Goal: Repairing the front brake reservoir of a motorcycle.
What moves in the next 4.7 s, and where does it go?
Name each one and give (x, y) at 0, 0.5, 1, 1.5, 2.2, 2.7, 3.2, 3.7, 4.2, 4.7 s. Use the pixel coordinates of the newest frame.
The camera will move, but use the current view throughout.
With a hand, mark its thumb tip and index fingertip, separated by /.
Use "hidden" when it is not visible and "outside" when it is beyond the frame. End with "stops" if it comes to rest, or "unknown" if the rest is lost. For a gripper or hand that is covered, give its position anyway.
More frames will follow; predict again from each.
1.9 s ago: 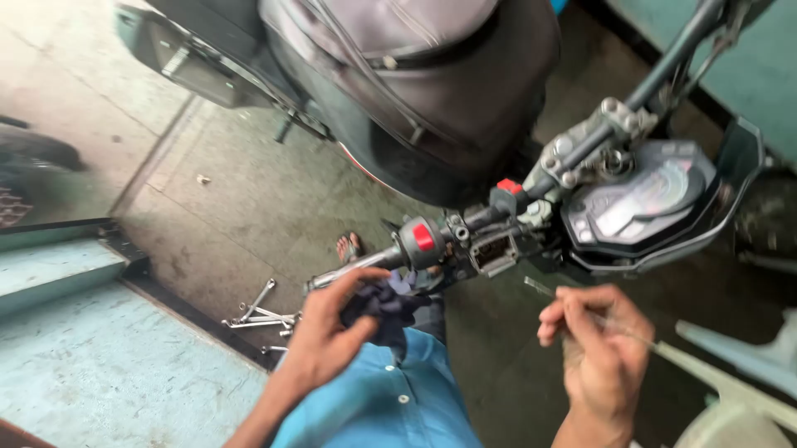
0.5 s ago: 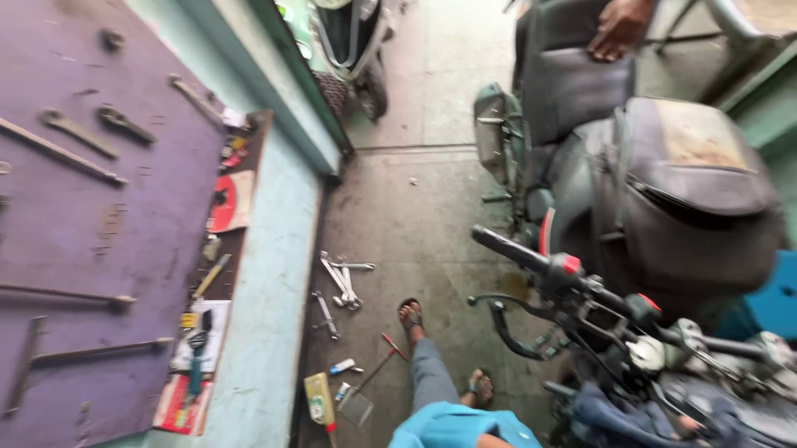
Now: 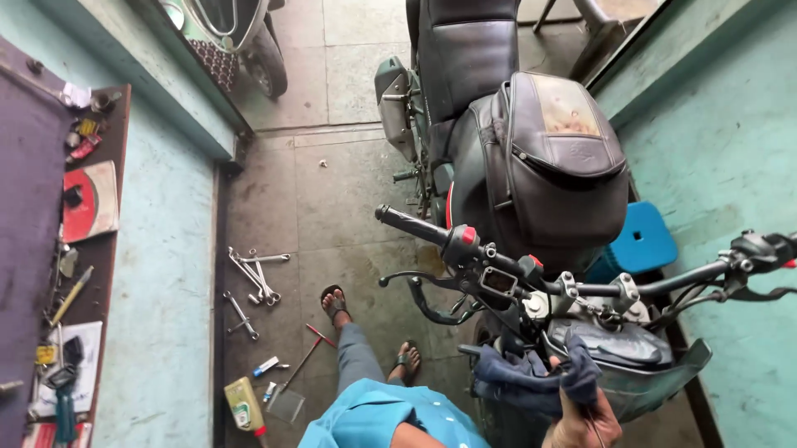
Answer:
dark blue cloth rag: (529, 380) (521, 373) (495, 336) (476, 337) (514, 323) (507, 315) (510, 299) (507, 304) (503, 299) (496, 329)
thin metal wire: hidden (586, 423) hidden hidden hidden (564, 387) (574, 395) (572, 403) (573, 410) (580, 437)
orange hacksaw blade: hidden hidden hidden hidden (426, 279) (425, 269) (421, 255) (423, 253) (428, 237) (391, 299)
right hand: (563, 374)/(579, 360) (547, 366)/(562, 353) (501, 339)/(504, 324) (490, 379)/(488, 365) (537, 348)/(542, 337) (515, 346)/(519, 338) (522, 345)/(524, 336) (516, 348)/(515, 342) (516, 347)/(515, 337) (527, 383)/(526, 373)

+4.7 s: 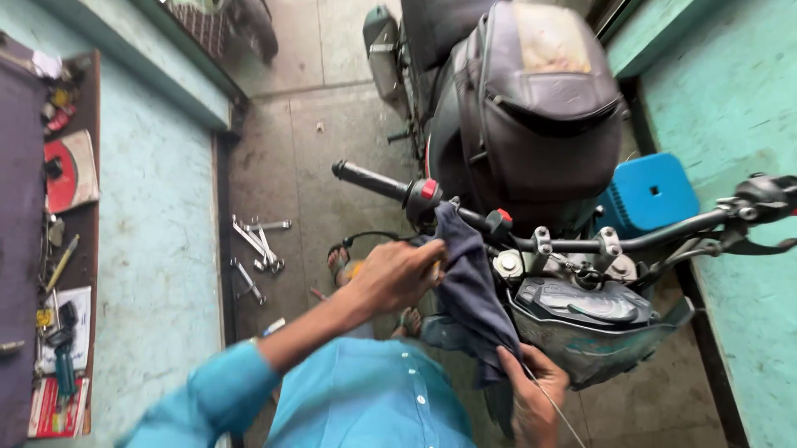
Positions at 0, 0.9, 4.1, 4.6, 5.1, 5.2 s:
dark blue cloth rag: (471, 299) (401, 315) hidden hidden (428, 262) (446, 275)
thin metal wire: (555, 408) (469, 404) hidden hidden hidden (515, 324)
orange hacksaw blade: (356, 269) hidden hidden hidden (343, 260) (337, 259)
left hand: (439, 273)/(436, 259) (362, 291)/(353, 283) unknown
right hand: (504, 354)/(504, 343) (458, 410)/(460, 391) unknown

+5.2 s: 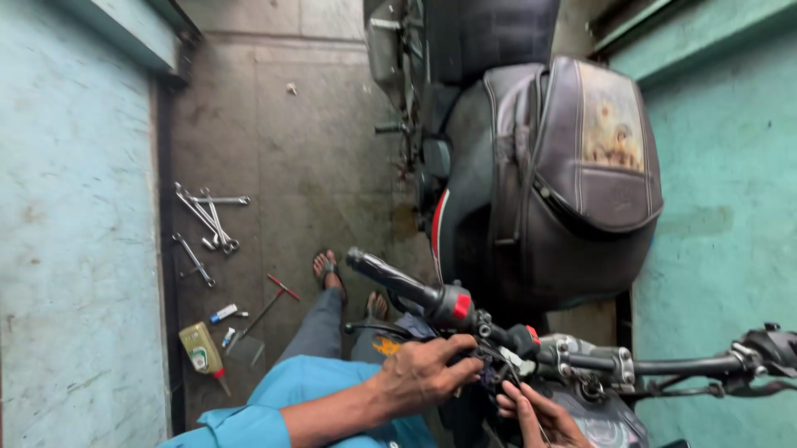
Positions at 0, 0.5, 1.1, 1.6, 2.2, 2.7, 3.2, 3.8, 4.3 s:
dark blue cloth rag: (488, 371) (470, 350) (453, 348) (400, 337) (423, 348) (428, 346) (440, 345) (434, 344) (394, 325)
thin metal wire: (538, 423) (540, 413) (545, 443) (560, 432) (577, 421) (572, 424) (550, 417) (528, 438) (525, 445)
orange hacksaw blade: (389, 347) (382, 345) (376, 382) (372, 413) hidden hidden hidden hidden hidden
left hand: (475, 380)/(479, 363) (467, 376)/(462, 368) (459, 368)/(445, 350) (456, 363)/(442, 350) (489, 388)/(474, 375) (486, 387)/(473, 376) (450, 339)/(437, 337) (446, 339)/(432, 332) (449, 346)/(440, 337)
right hand: (525, 403)/(526, 387) (493, 355)/(500, 348) (471, 355)/(471, 341) (469, 340)/(468, 337) (506, 361)/(506, 352) (523, 382)/(530, 378) (480, 349)/(487, 347) (463, 343)/(469, 342) (462, 347)/(465, 352)

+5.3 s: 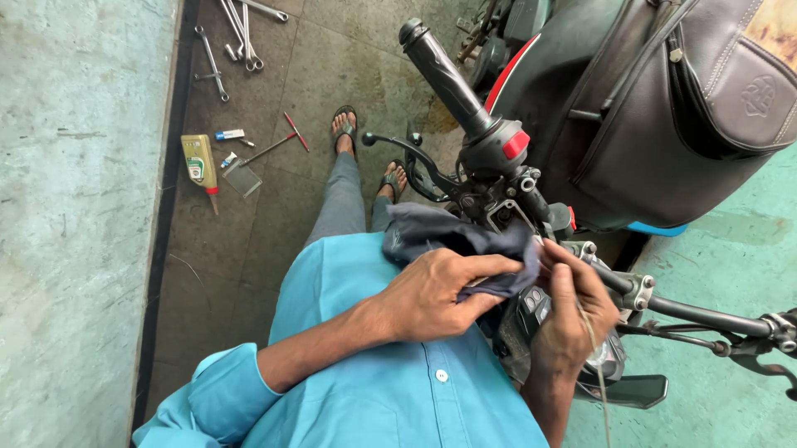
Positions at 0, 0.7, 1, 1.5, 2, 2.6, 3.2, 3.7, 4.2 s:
dark blue cloth rag: (455, 243) (433, 191) (421, 200) (428, 190) (434, 197) (427, 197) (425, 193) (435, 190) (431, 190)
thin metal wire: (593, 342) (546, 285) (582, 334) (554, 331) (583, 332) (600, 345) (560, 351) (589, 333) (607, 332)
orange hacksaw blade: hidden (386, 232) (382, 227) (387, 227) (396, 227) (401, 228) (404, 225) stops
left hand: (496, 295)/(512, 264) (474, 241)/(506, 208) (475, 237)/(502, 204) (478, 235)/(502, 201) (476, 233)/(501, 198) (484, 237)/(502, 208) (484, 238)/(507, 211) (488, 234)/(513, 209) (495, 233)/(513, 210)
right hand: (565, 266)/(556, 249) (522, 234)/(522, 224) (601, 259)/(558, 236) (527, 232)/(516, 243) (530, 220)/(524, 236) (509, 235)/(517, 225) (509, 236)/(514, 236) (524, 216)/(524, 230) (536, 208)/(525, 231)

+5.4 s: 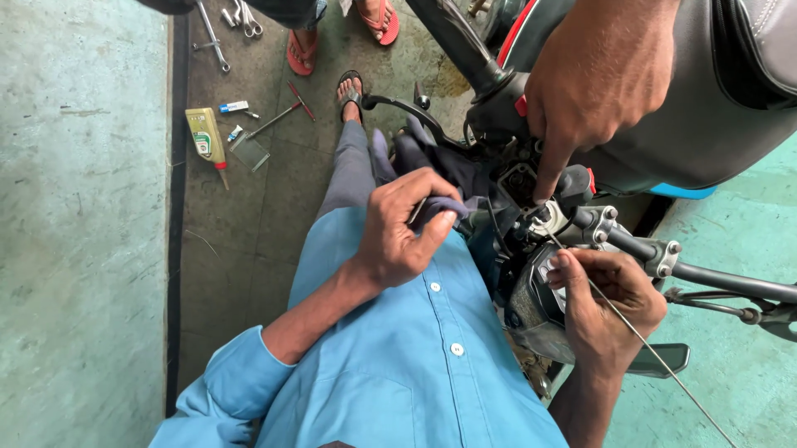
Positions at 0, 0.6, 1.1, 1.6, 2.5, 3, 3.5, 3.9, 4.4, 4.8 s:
dark blue cloth rag: (430, 174) (461, 215) (429, 176) (435, 164) stops
thin metal wire: (629, 326) (622, 330) (615, 295) (608, 282) (634, 277) (656, 248) (652, 254) (649, 259) (638, 275) (630, 287)
orange hacksaw blade: hidden hidden hidden (391, 208) (398, 203) (405, 196) (406, 203) (401, 203) stops
left hand: (448, 210)/(450, 206) (474, 223)/(473, 209) (476, 214)/(472, 204) (485, 223)/(509, 182) (480, 224)/(521, 197) (467, 224)/(495, 192) (471, 237)/(512, 215) (472, 233)/(512, 210) (467, 232)/(509, 212) (465, 229)/(508, 209)
right hand: (566, 251)/(570, 251) (555, 249)/(562, 238) (564, 243)/(569, 233) (578, 248)/(575, 248) (592, 239)/(585, 236) (568, 227)/(560, 225) (556, 228)/(549, 227) (555, 227)/(545, 224) (548, 223)/(540, 221) (558, 230)/(541, 231)

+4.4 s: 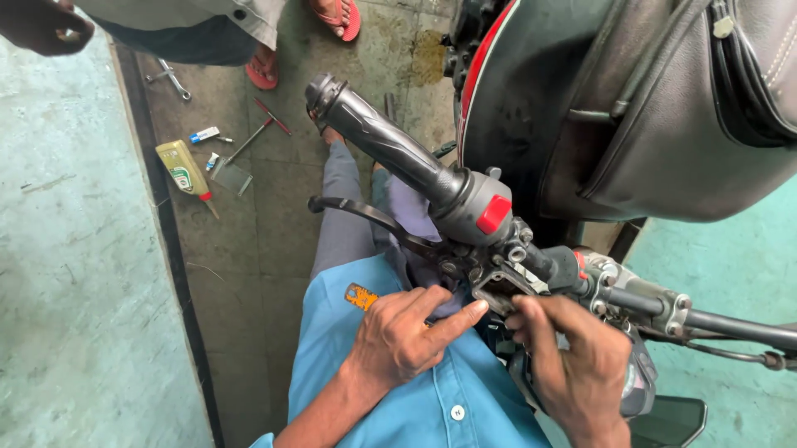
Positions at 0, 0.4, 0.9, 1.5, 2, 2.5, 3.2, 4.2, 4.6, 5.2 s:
thin metal wire: (643, 378) (634, 393) (602, 387) (569, 381) (574, 392) (596, 381) (588, 365) (597, 314) (562, 316) (582, 297)
orange hacksaw blade: (362, 297) (357, 296) (363, 294) (370, 281) hidden hidden (339, 306) (334, 299) (328, 278) (348, 261)
left hand: (440, 317)/(483, 300) (438, 314)/(481, 297) (440, 323)/(483, 307) (444, 315)/(484, 290) (439, 309)/(478, 283) (449, 309)/(472, 285) (425, 296)/(465, 266) (416, 290)/(452, 266) (409, 276)/(435, 252) (422, 268)/(447, 245)
right hand: (532, 305)/(523, 301) (544, 315)/(526, 312) (536, 313)/(519, 311) (544, 323)/(526, 317) (540, 319)/(517, 311) (549, 317)/(529, 311) (534, 315)/(544, 306) (558, 283)/(556, 283) (521, 267)/(524, 264) (527, 253)/(526, 257)

